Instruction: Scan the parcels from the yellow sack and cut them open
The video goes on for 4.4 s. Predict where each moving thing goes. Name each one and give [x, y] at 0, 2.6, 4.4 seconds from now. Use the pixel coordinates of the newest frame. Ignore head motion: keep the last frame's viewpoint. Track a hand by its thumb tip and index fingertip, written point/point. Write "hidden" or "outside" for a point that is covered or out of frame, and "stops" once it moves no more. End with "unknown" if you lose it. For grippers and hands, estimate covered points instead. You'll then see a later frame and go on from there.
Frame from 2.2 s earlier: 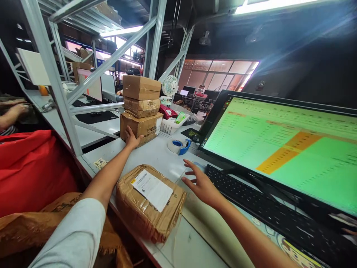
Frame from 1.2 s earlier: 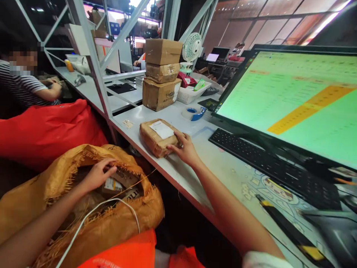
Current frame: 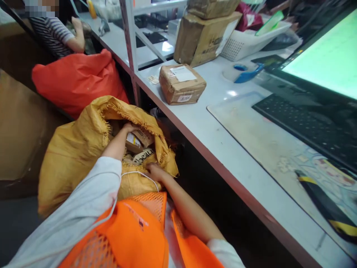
yellow woven sack: [95, 153] [110, 154] [89, 177]
left hand: [140, 130]/[135, 124] [85, 163]/[87, 160] [79, 141]/[76, 143]

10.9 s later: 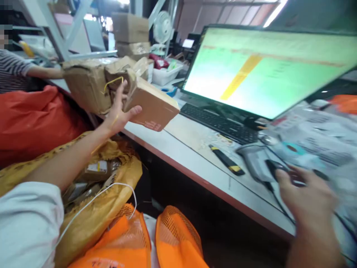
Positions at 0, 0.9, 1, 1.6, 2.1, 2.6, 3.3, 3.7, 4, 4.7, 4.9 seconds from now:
small brown box with shipping label: [152, 104] [191, 145] [191, 145] [184, 140] [179, 131] [184, 142] stops
gray barcode scanner: [258, 162] [283, 135] [303, 131] [318, 117] [282, 150] [281, 145] [330, 133] stops
left hand: [143, 113]/[129, 80] [172, 151]/[186, 153] [173, 151]/[187, 153] [172, 148]/[181, 137] [165, 136]/[165, 117] [163, 140]/[174, 126] [165, 141]/[171, 123] stops
right hand: [282, 168]/[288, 161] [259, 146]/[269, 151] [268, 146]/[280, 150] [255, 145]/[256, 149] [258, 166]/[265, 164] [251, 163]/[260, 162] [258, 141]/[264, 138] [232, 136]/[230, 132] [233, 137]/[230, 132] [257, 144]/[258, 138] [250, 139]/[251, 133]

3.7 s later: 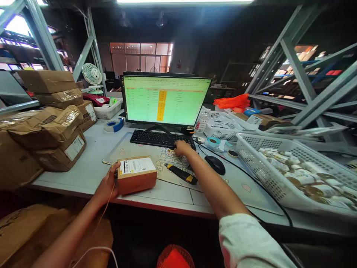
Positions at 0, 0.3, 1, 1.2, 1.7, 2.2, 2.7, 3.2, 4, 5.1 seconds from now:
small brown box with shipping label: [137, 174] [137, 174] [138, 175] [138, 175] [136, 173] [139, 175] [139, 177] [144, 174] [136, 173] [129, 161]
gray barcode scanner: [194, 172] [194, 172] [194, 172] [194, 172] [194, 172] [194, 172] [201, 171] [198, 168] [194, 162] [201, 163]
left hand: [120, 183]/[119, 163] [121, 183]/[119, 162] [119, 184]/[120, 163] [119, 184]/[120, 163] [119, 184]/[119, 163] [119, 184]/[120, 164] [118, 183]/[122, 168] [117, 180]/[128, 168] [119, 181]/[119, 162] [125, 175]/[113, 160]
right hand: [176, 149]/[174, 146] [177, 150]/[174, 145] [191, 152]/[190, 146] [186, 149]/[185, 143] [175, 145]/[176, 142] [188, 149]/[187, 145] [197, 170]/[199, 166] unknown

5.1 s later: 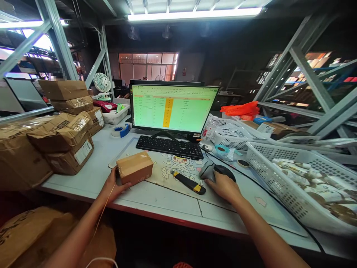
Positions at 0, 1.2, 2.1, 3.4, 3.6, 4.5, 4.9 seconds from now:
small brown box with shipping label: [134, 167] [135, 168] [135, 169] [148, 184] [151, 186] [151, 189] [146, 186]
gray barcode scanner: [209, 173] [218, 183] [218, 183] [208, 176] [210, 172] [195, 175] [194, 163]
left hand: [130, 182]/[119, 165] [130, 182]/[119, 166] [130, 180]/[118, 167] [127, 190]/[134, 179] [125, 187]/[138, 182] [122, 185]/[141, 184] [122, 187]/[134, 177]
right hand: [207, 179]/[213, 178] [222, 165]/[224, 162] [225, 176]/[224, 167] [207, 183]/[211, 177] [208, 178]/[212, 179] [199, 195]/[187, 182] [194, 174]/[194, 173]

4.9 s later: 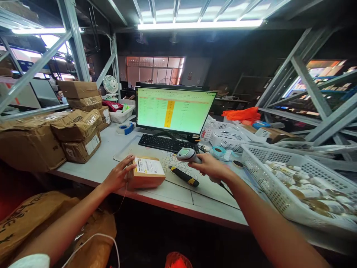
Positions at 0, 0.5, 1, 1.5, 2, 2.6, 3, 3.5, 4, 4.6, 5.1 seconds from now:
small brown box with shipping label: [147, 172] [143, 170] [141, 168] [141, 168] [141, 168] [141, 168] [142, 170] stops
gray barcode scanner: [189, 156] [198, 168] [230, 158] [208, 155] [200, 161] [204, 171] [203, 161] [157, 147] [160, 145] [198, 168] [198, 169]
left hand: [125, 174]/[137, 165] [127, 175]/[130, 161] [122, 166]/[128, 157] [206, 193]/[204, 204] [202, 199]/[200, 214] [129, 165]/[126, 149] [135, 177]/[133, 153] stops
right hand: [188, 166]/[189, 165] [199, 174]/[202, 173] [223, 148]/[222, 156] [209, 140]/[199, 149] [196, 151]/[193, 161] [205, 178]/[207, 174] [198, 168]/[204, 172] [159, 158]/[167, 157] [163, 155]/[168, 156] [199, 174]/[201, 168] [201, 172]/[205, 166]

